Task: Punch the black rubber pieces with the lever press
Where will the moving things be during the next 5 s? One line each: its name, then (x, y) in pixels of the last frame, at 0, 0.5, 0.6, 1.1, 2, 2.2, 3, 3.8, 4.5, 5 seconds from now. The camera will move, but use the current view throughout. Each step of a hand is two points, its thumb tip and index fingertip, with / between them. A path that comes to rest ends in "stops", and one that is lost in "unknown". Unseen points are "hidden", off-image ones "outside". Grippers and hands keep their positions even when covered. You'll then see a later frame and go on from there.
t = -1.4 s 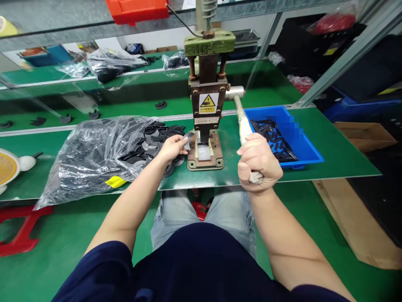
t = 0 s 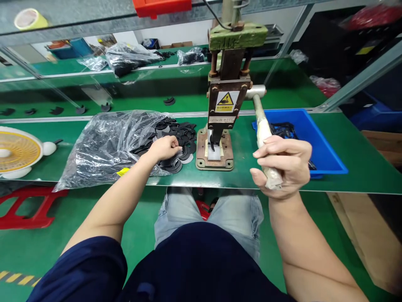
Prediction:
cream-wrapped press lever: (263, 130) (262, 130) (262, 130) (260, 130) (255, 130) (254, 129) (276, 83) (301, 70) stops
curved black rubber piece: (212, 144) (212, 144) (212, 144) (212, 144) (212, 144) (212, 144) (212, 144) (217, 164) (221, 167) (217, 167)
curved gray-faced rubber piece: hidden (185, 157) (185, 157) (196, 145) (205, 139) (205, 138) (203, 139) (201, 161) (205, 163) (202, 162)
left hand: (181, 149)/(177, 148) (185, 157)/(179, 157) (184, 156)/(178, 156) (196, 151)/(189, 151) (210, 141)/(202, 143) (211, 143)/(202, 142) (209, 141)/(202, 144) (209, 166)/(202, 169) (216, 171)/(208, 172) (207, 165)/(198, 167)
right hand: (247, 169)/(258, 164) (250, 166)/(256, 169) (251, 165)/(257, 169) (251, 164)/(257, 168) (252, 165)/(259, 170) (252, 164)/(259, 170) (299, 103)/(360, 44) (209, 171)/(209, 167) (213, 173)/(213, 172) (214, 174)/(211, 169)

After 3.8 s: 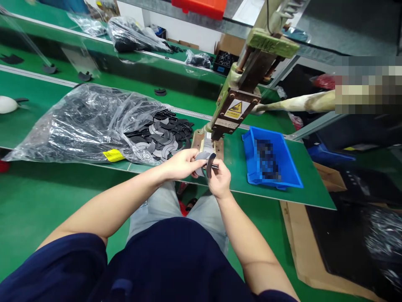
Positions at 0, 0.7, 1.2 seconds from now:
left hand: (210, 162)/(201, 164) (218, 167)/(208, 167) (209, 161)/(198, 162)

